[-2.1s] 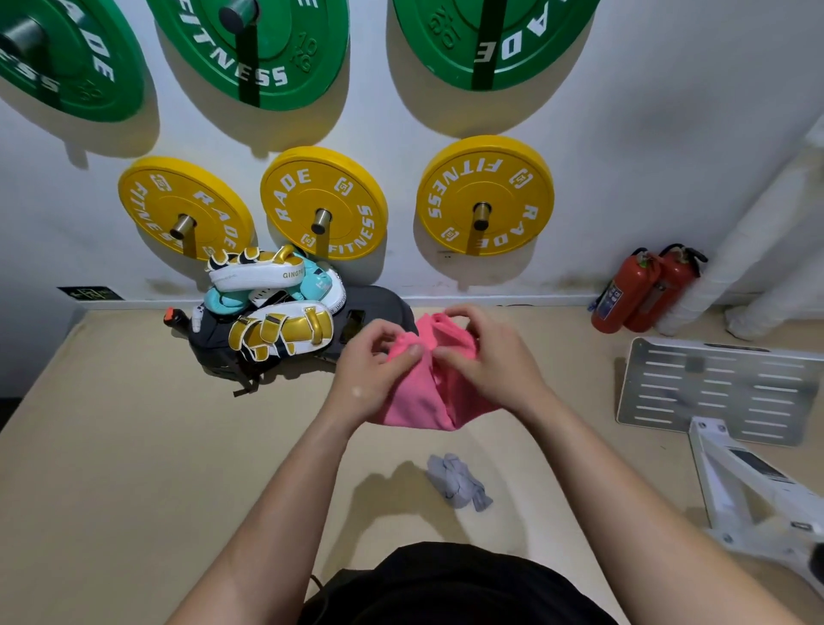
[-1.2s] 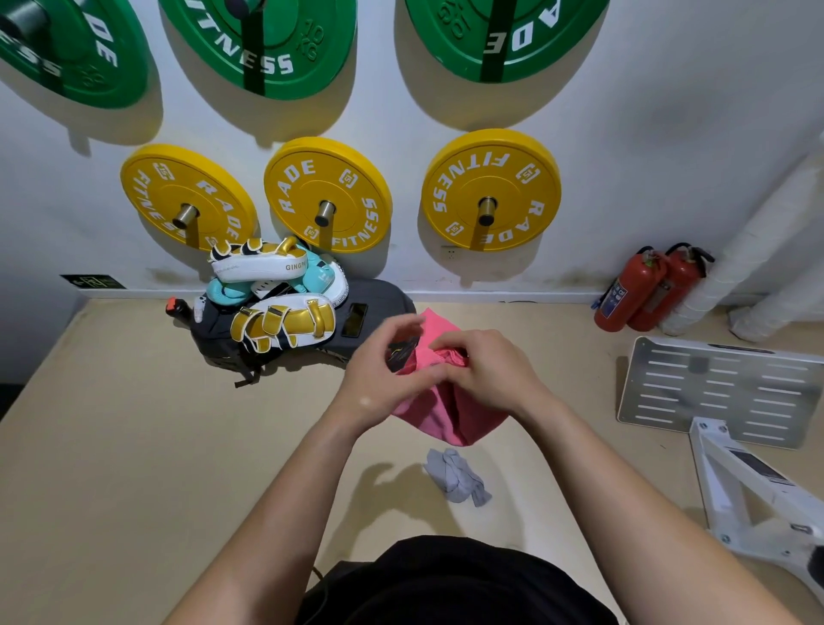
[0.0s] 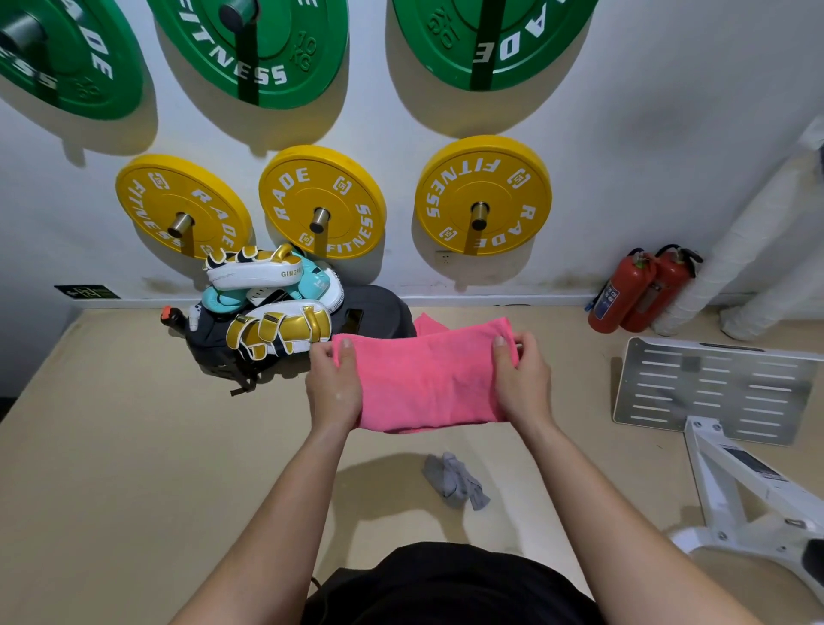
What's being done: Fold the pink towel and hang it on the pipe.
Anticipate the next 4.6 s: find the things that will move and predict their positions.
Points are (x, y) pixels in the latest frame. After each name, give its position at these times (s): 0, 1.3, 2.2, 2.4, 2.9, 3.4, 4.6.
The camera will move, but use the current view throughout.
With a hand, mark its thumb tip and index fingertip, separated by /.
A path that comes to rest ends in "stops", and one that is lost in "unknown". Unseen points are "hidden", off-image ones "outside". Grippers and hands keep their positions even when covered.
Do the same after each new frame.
pink towel: (425, 380) (424, 389) (703, 279) (797, 222) outside outside outside
left hand: (341, 341)/(342, 352) (391, 336)/(390, 347) (664, 239)/(655, 250) (758, 180)/(745, 191) outside outside outside
right hand: (501, 341)/(504, 356) (444, 378)/(449, 369) (729, 277)/(741, 278) (823, 230)/outside outside outside outside

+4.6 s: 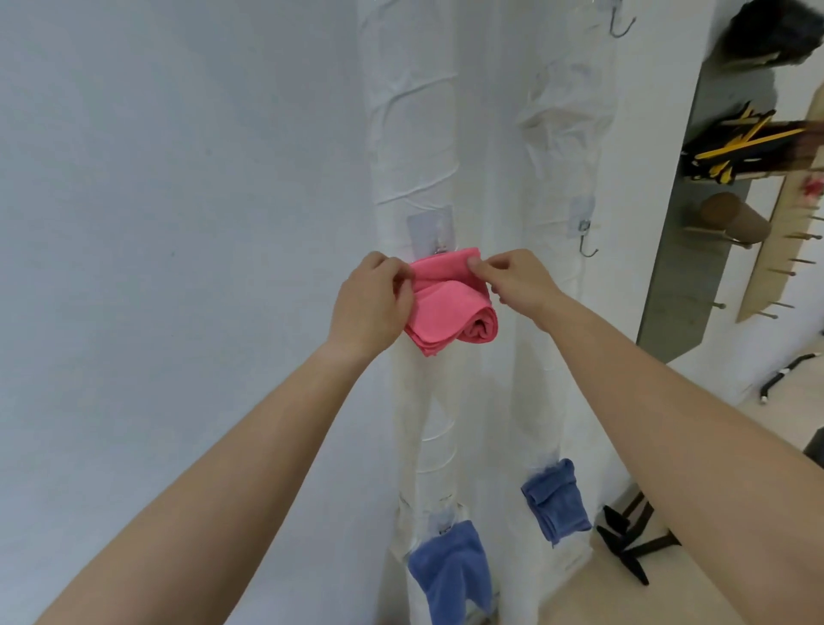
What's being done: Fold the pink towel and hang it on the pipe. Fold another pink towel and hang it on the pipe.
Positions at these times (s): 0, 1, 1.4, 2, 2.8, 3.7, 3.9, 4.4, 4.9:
pink towel: (449, 303) (453, 314) (451, 313) (447, 312) (393, 342) hidden hidden hidden hidden
left hand: (404, 285)/(411, 280) (442, 297)/(440, 272) (441, 309)/(439, 279) (430, 285)/(421, 259) (169, 535)/(176, 472) unknown
right hand: (468, 261)/(482, 285) (460, 308)/(455, 288) (454, 319)/(449, 293) (461, 287)/(471, 248) (261, 527)/(288, 451) outside unknown

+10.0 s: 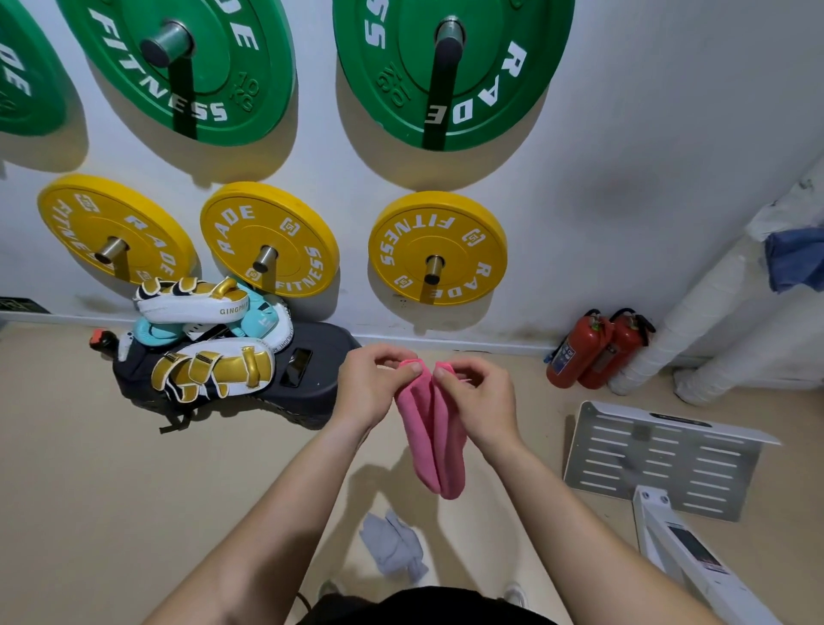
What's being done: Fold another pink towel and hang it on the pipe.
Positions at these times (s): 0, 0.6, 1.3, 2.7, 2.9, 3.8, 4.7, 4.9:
pink towel: (433, 429) (426, 433) (413, 424) (435, 367) (422, 376) (418, 356) (424, 366) (417, 399)
left hand: (421, 368)/(419, 359) (416, 377)/(421, 367) (418, 368)/(416, 363) (353, 418)/(359, 410) (344, 400)/(341, 392) (318, 302)/(319, 306) (327, 308)/(326, 317) (376, 333)/(373, 342)
right hand: (437, 371)/(436, 370) (429, 379)/(419, 372) (423, 375)/(417, 367) (475, 286)/(469, 288) (491, 294)/(486, 300) (514, 308)/(507, 317) (511, 321)/(504, 323) (474, 346)/(472, 348)

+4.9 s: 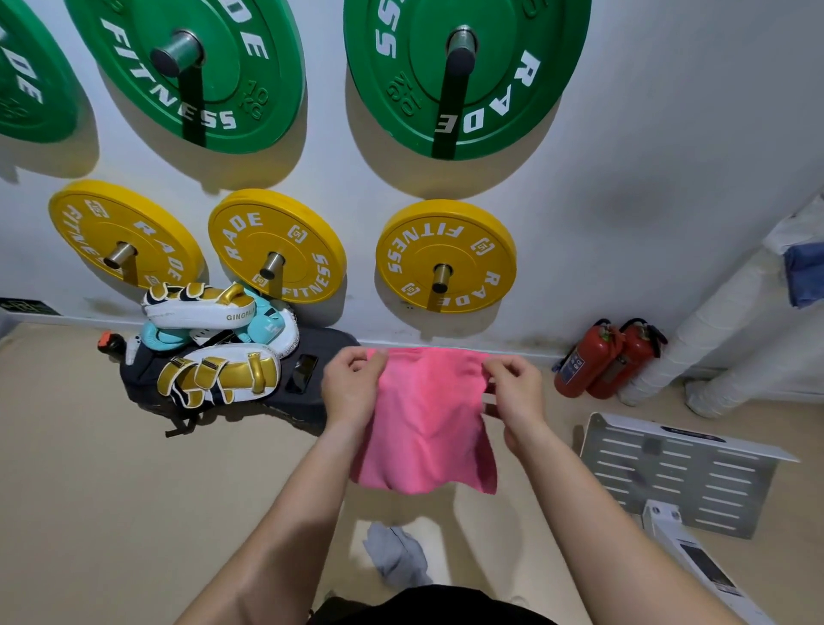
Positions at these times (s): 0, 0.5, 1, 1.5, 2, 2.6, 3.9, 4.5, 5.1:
pink towel: (425, 420) (436, 397) (427, 403) (446, 412) (419, 389) (406, 360) (420, 329) (422, 379) (410, 365)
left hand: (384, 350)/(380, 360) (421, 386)/(438, 375) (392, 388)/(401, 358) (390, 385)/(387, 379) (401, 348)/(402, 322) (404, 376)/(393, 347) (328, 324)/(326, 344) (405, 339)/(410, 338) (418, 340)/(416, 340)
right hand: (485, 365)/(483, 367) (430, 385)/(431, 378) (445, 377)/(441, 373) (470, 367)/(466, 365) (478, 363)/(466, 342) (392, 307)/(384, 313) (513, 263)/(513, 277) (431, 347)/(430, 357) (427, 376)/(396, 359)

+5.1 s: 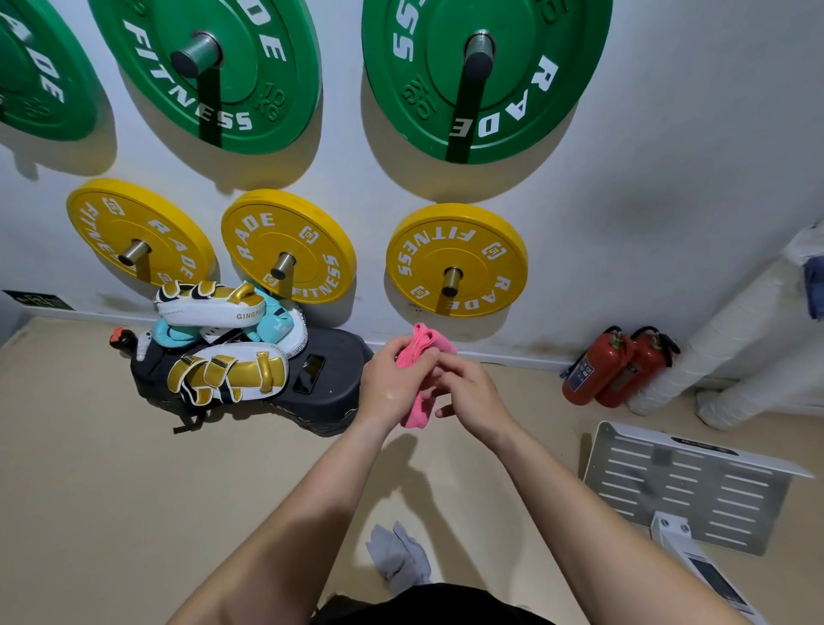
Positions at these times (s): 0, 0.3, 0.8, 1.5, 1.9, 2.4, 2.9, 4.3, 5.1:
pink towel: (422, 371) (423, 382) (431, 388) (543, 403) (761, 364) outside outside outside outside
left hand: (431, 346)/(428, 345) (419, 355)/(424, 353) (388, 341)/(383, 358) (516, 351)/(506, 354) (739, 306)/(713, 314) outside outside outside outside
right hand: (439, 382)/(409, 365) (445, 389)/(460, 344) (470, 353)/(462, 355) (596, 370)/(594, 391) outside/(820, 346) outside outside outside outside

